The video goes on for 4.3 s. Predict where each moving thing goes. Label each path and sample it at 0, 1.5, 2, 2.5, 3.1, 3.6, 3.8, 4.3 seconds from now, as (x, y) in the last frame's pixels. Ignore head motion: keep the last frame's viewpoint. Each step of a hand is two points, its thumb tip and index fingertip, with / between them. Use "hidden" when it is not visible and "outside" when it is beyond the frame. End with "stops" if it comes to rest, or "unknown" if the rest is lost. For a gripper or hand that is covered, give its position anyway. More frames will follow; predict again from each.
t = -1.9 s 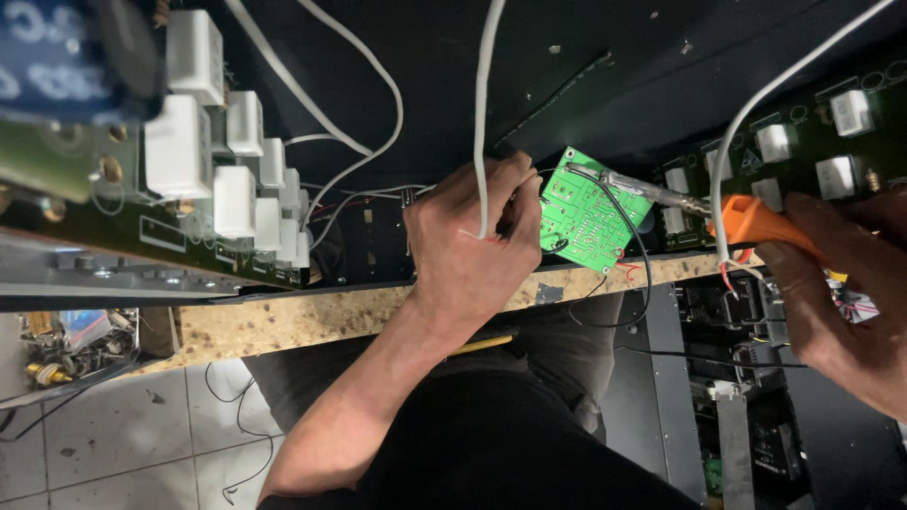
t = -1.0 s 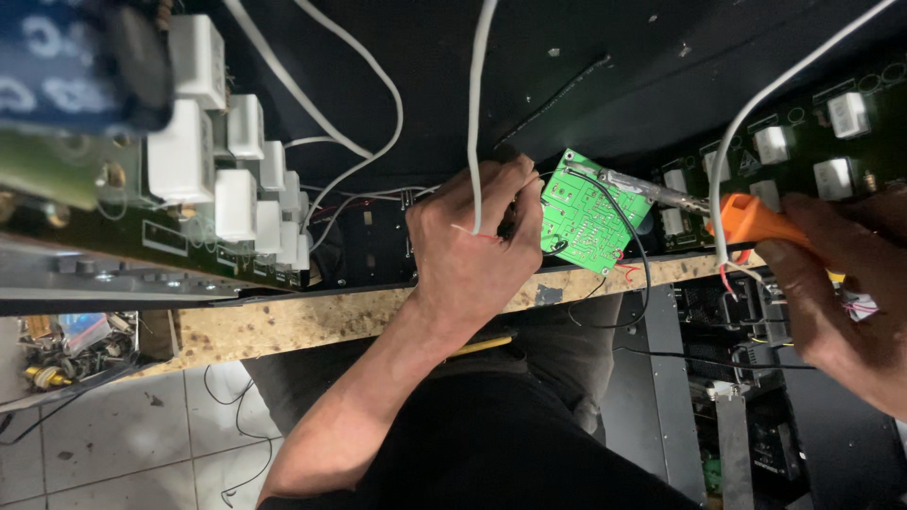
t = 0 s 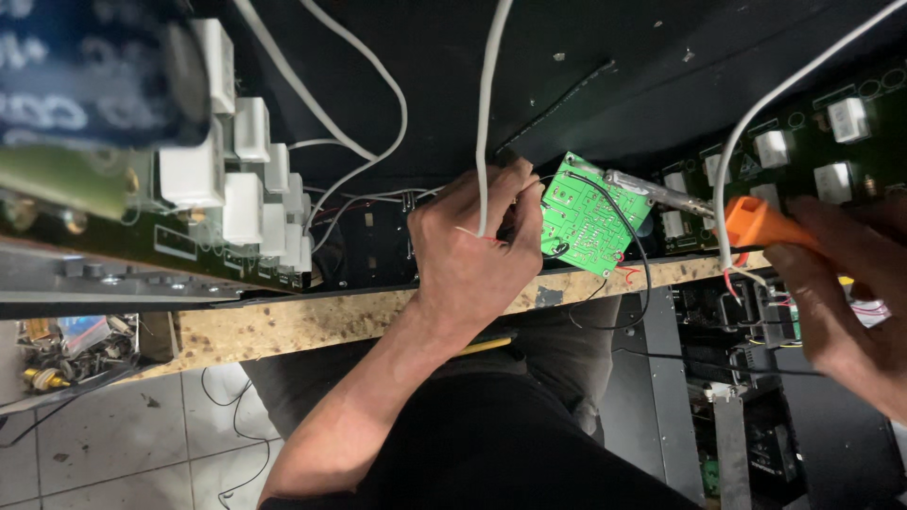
orange-handled soldering iron: (750, 222) (734, 232) (716, 254) (697, 280) (681, 283) stops
thin silver solder wire: (546, 177) (548, 191) (552, 196) (559, 197) stops
left hand: (530, 182)/(529, 166) (534, 192)/(538, 195) (519, 206)/(542, 206) (544, 204)/(548, 207) (535, 203)/(547, 196) stops
right hand: (782, 267)/(788, 199) (781, 261)/(769, 230) (766, 319)/(747, 264) (718, 322)/(725, 281) (707, 330)/(713, 294) (716, 329)/(689, 300) (718, 336)/(688, 313) (710, 331)/(695, 307)

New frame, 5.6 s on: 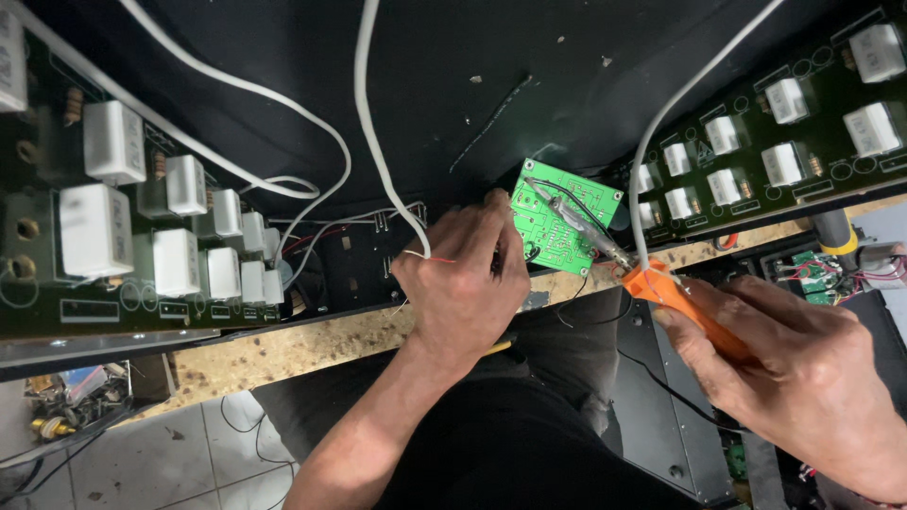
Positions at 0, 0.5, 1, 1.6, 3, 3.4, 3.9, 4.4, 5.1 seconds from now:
orange-handled soldering iron: (648, 280) (647, 281) (645, 282) (645, 281) (677, 261) (675, 258) stops
right hand: (673, 334)/(689, 294) (678, 333)/(662, 297) (668, 326)/(680, 298) (673, 336)/(685, 288) (701, 297)/(716, 257) (703, 297)/(717, 254) (698, 294)/(705, 253) stops

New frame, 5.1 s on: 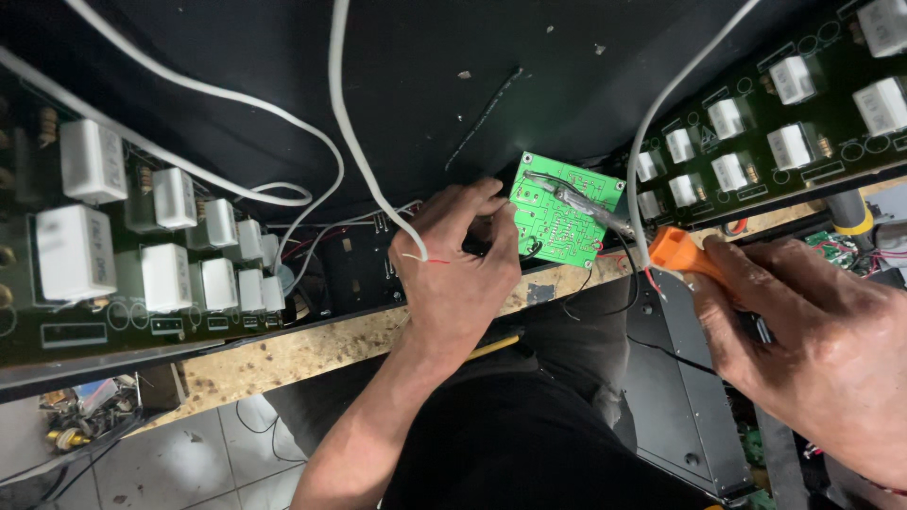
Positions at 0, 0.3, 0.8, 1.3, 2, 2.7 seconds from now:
orange-handled soldering iron: (672, 249) (671, 251) (668, 253) (668, 253) (677, 249) (700, 241)
left hand: (498, 202)/(505, 187) (497, 204)/(508, 184) (495, 201)/(510, 187) (499, 199)/(504, 181) (488, 199)/(496, 190) (430, 240)/(424, 221)
right hand: (701, 282)/(707, 245) (700, 274)/(702, 246) (699, 282)/(699, 254) (694, 288)/(702, 252) (702, 287)/(718, 242) (723, 280)/(740, 235)

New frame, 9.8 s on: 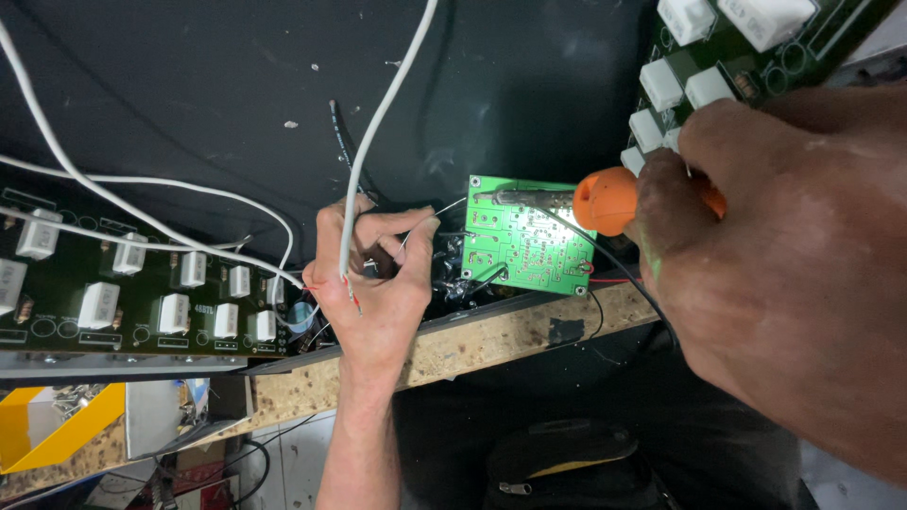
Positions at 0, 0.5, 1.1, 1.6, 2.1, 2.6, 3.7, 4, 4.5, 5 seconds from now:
orange-handled soldering iron: hidden (610, 199) (658, 202) (633, 355) (644, 354) (652, 326) (665, 260) (648, 251) (641, 250) (640, 246)
thin silver solder wire: (438, 214) (437, 214) (364, 255) (581, 418) (582, 429) (542, 407) (402, 248) (407, 244) stops
left hand: (427, 217)/(406, 221) (428, 216)/(404, 224) (349, 267)/(331, 269) (582, 416)/(548, 395) (606, 424)/(560, 387) (537, 407)/(505, 378) (377, 253)/(355, 247) (390, 248)/(358, 232) (393, 245)/(363, 228) (387, 247)/(364, 226)

